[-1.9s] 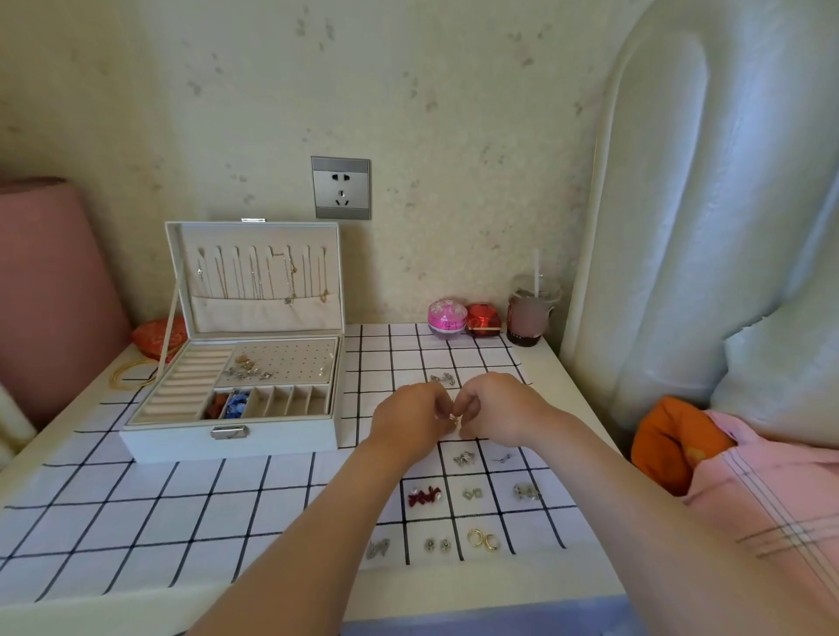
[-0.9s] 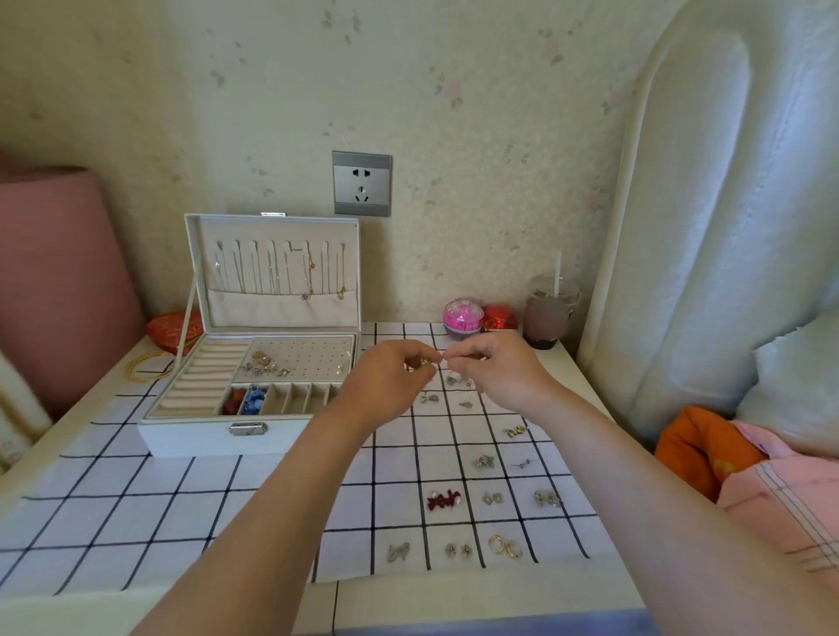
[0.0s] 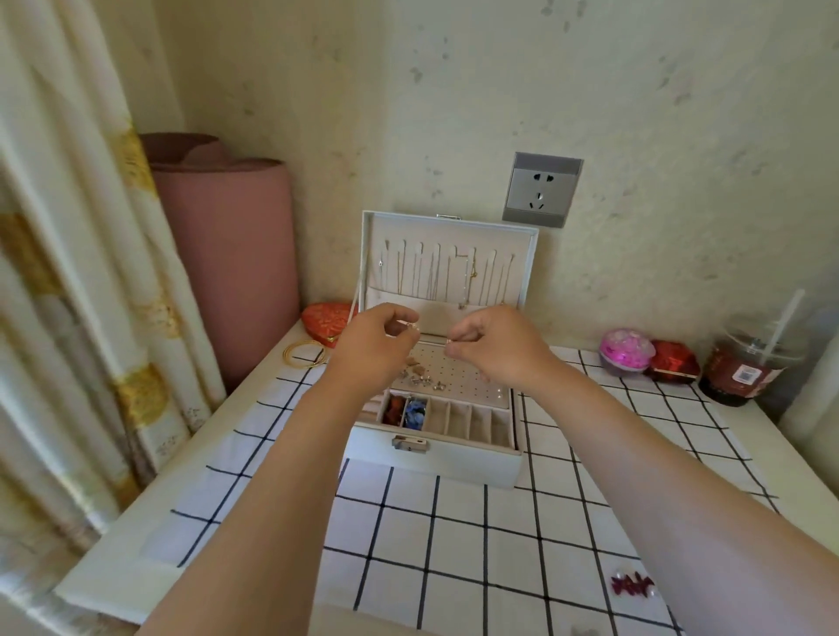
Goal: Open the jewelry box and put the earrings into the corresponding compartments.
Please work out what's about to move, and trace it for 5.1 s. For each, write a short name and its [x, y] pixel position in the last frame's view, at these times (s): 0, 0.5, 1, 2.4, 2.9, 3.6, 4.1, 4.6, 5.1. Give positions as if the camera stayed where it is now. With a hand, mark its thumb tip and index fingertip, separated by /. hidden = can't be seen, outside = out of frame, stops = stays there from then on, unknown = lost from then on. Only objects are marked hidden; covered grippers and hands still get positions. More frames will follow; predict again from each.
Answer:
gold earring: [414, 325] [407, 334] [410, 334] [425, 361] [429, 364] [436, 368] stops
gold earring: [448, 341] [429, 353] hidden hidden hidden [443, 367] stops
silver cluster earring: [595, 445] [595, 445] [595, 445] [595, 445] [595, 445] [595, 445] [584, 440] [550, 416] [508, 386]
silver cluster earring: [603, 445] [603, 445] [603, 445] [603, 445] [603, 445] [603, 445] [604, 445] [587, 431] [511, 400]
left hand: [415, 326]/[420, 313] [404, 335]/[407, 325] [408, 336]/[407, 323] [425, 359]/[437, 343] [433, 359]/[438, 339] [600, 440]/[607, 419] [571, 443]/[563, 441] [555, 398]/[569, 394] [514, 371]/[517, 364]
right hand: [443, 347]/[444, 334] [431, 351]/[424, 355] [429, 361]/[420, 339] [444, 364]/[436, 366] [459, 362]/[439, 355] [648, 462]/[622, 443] [606, 441]/[590, 426] [602, 429]/[589, 434] [513, 402]/[508, 399]

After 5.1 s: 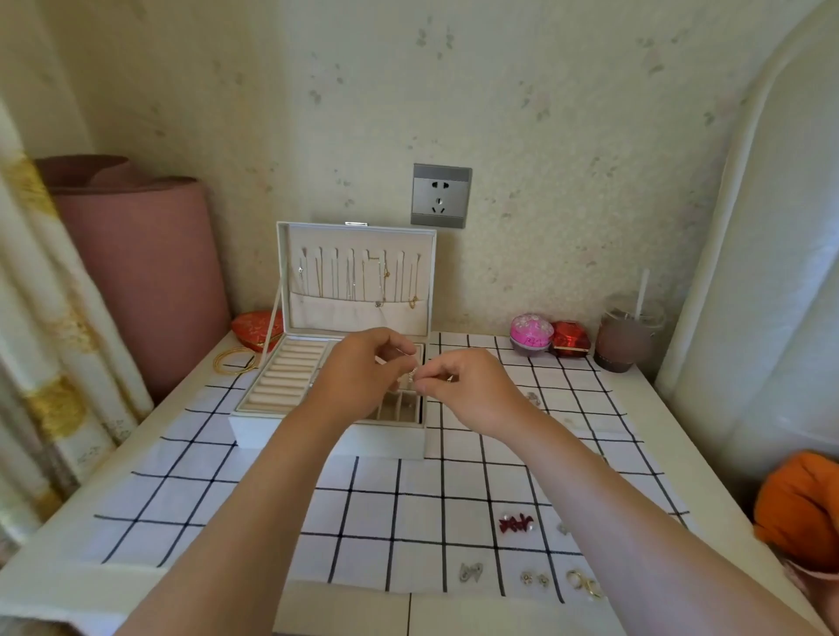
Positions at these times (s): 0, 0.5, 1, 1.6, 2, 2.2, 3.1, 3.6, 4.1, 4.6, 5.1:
silver cluster earring: [412, 370] [402, 375] [399, 386] [403, 402] [405, 413] stops
silver cluster earring: [416, 382] [406, 380] [405, 387] [408, 401] [410, 410] stops
silver ornate earring: [519, 397] [519, 397] [519, 397] [519, 397] [519, 397] [519, 397] [516, 412] [516, 411] [431, 362] [365, 367] [390, 407]
silver ornate earring: [532, 397] [532, 397] [532, 397] [532, 397] [532, 397] [534, 397] [526, 407] [525, 406] [451, 374] [385, 402] [409, 384]
left hand: [412, 355]/[415, 350] [412, 365]/[403, 360] [391, 376]/[403, 380] [459, 375]/[464, 366] [507, 402]/[511, 375] [517, 410]/[519, 383] [514, 409]/[513, 406] [519, 413]/[516, 408] [430, 358]/[436, 354] [365, 364]/[367, 361] [395, 397]/[395, 395]
right hand: [416, 383]/[410, 380] [408, 382]/[397, 374] [404, 393]/[405, 395] [486, 371]/[474, 368] [542, 396]/[522, 378] [532, 397]/[517, 388] [527, 407]/[519, 394] [524, 403]/[520, 394] [449, 377]/[446, 371] [382, 396]/[385, 402] [414, 386]/[405, 390]

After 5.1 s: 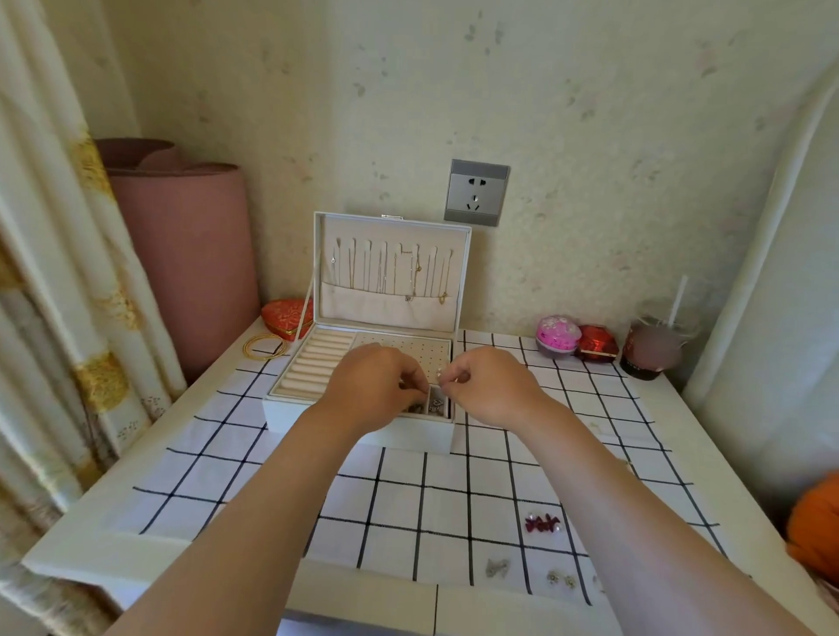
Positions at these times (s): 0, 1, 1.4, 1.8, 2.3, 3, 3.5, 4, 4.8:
silver ornate earring: [439, 379] [420, 398] stops
small pearl stud earring: [558, 426] [558, 426] [558, 426] [558, 426] [558, 426] [549, 419] [546, 391] [485, 356] [416, 320]
small pearl stud earring: [564, 427] [564, 427] [564, 427] [564, 427] [564, 427] [563, 429] [548, 393] [488, 358] [446, 327]
left hand: [426, 390]/[426, 389] [412, 394]/[420, 390] [412, 395]/[421, 380] [438, 372]/[448, 363] [548, 414]/[557, 401] [552, 410]/[547, 410] [549, 389]/[548, 389] [485, 353]/[487, 362] [417, 315]/[417, 318]
right hand: [444, 381]/[435, 385] [437, 393]/[419, 396] [435, 387]/[419, 390] [466, 378]/[449, 374] [584, 419]/[566, 405] [568, 427]/[562, 427] [553, 388]/[547, 400] [493, 364]/[483, 352] [444, 326]/[444, 326]

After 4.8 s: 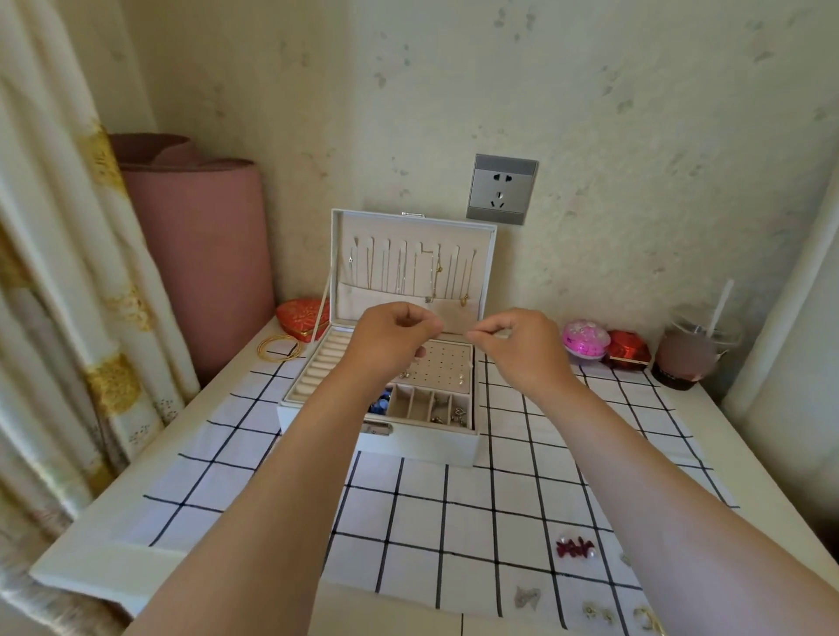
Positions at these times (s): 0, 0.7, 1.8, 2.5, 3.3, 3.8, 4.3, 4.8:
small pearl stud earring: [438, 324] [445, 330] [445, 341] [451, 375] [460, 376] stops
small pearl stud earring: [468, 332] [458, 364] [463, 349] [459, 371] stops
tiny pale gold stud earring: [626, 439] [626, 439] [626, 439] [626, 439] [626, 439] [626, 439] [626, 436] [600, 392]
tiny pale gold stud earring: [633, 440] [633, 440] [633, 440] [633, 440] [633, 440] [633, 440] [634, 438] [610, 389]
left hand: [439, 319]/[439, 322] [447, 322]/[445, 324] [442, 336]/[453, 330] [446, 371]/[455, 360] [571, 406]/[578, 389] [630, 434]/[631, 423] [630, 438]/[627, 432] [606, 395]/[605, 391]
right hand: [466, 330]/[466, 330] [457, 357]/[459, 363] [462, 345]/[455, 346] [464, 365]/[454, 372] [624, 399]/[606, 389] [628, 440]/[621, 437] [629, 437]/[624, 441] [605, 386]/[600, 403]

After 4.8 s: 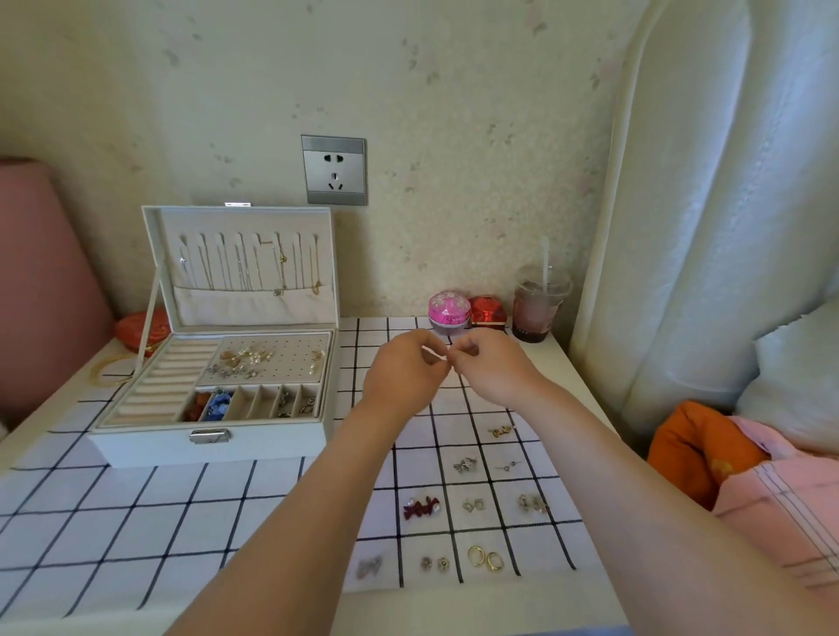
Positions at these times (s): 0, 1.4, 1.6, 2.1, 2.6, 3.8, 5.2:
tiny pale gold stud earring: [444, 357] [290, 320] [284, 321] [288, 311] [293, 306] [307, 337] [308, 337]
tiny pale gold stud earring: [451, 353] [313, 337] [313, 336] [317, 353] stops
left hand: [448, 359]/[447, 355] [289, 316]/[292, 310] [285, 314]/[285, 318] [287, 307]/[290, 321] [289, 298]/[301, 314] [299, 349]/[304, 337] [304, 347]/[304, 332]
right hand: [449, 350]/[446, 367] [317, 332]/[317, 334] [318, 331]/[319, 335] [311, 310]/[305, 304] [304, 309]/[301, 304] [310, 335]/[309, 339] [314, 336]/[314, 341]

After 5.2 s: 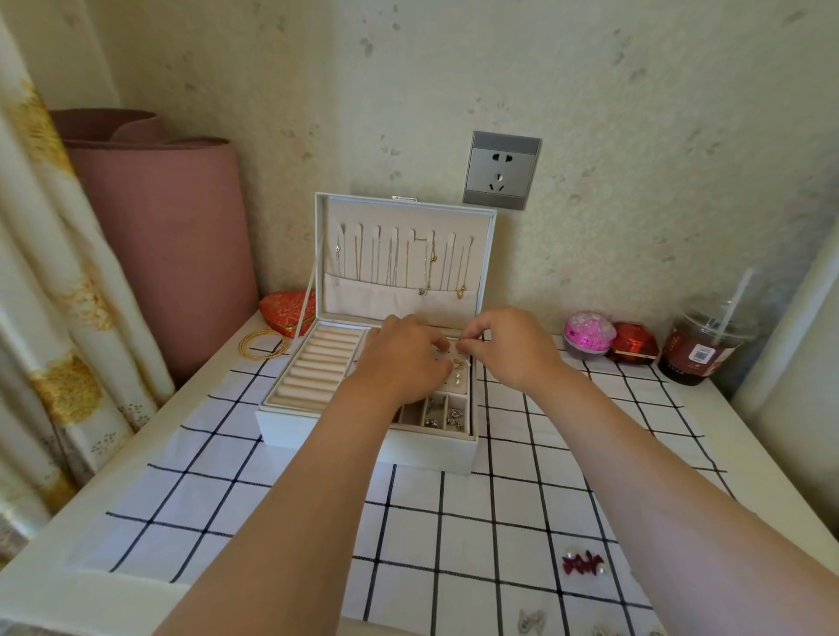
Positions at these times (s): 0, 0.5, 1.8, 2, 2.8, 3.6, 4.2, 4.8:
dark red flower earring: [573, 563] [573, 563] [570, 552] [555, 534] [463, 361] [354, 321] [351, 314] [371, 292]
dark red flower earring: [594, 564] [594, 564] [584, 558] [578, 539] [472, 353] [371, 322] [369, 334] [369, 334]
left hand: [451, 354]/[448, 337] [452, 354]/[449, 338] [586, 575]/[571, 548] [567, 555]/[561, 534] [475, 371]/[473, 371] [344, 320]/[351, 316] [347, 306]/[344, 310] [364, 286]/[372, 293]
right hand: [458, 344]/[458, 349] [460, 346]/[459, 357] [599, 583]/[587, 562] [594, 551]/[592, 550] [476, 356]/[470, 344] [373, 327]/[370, 327] [385, 322]/[369, 316] [373, 309]/[365, 283]

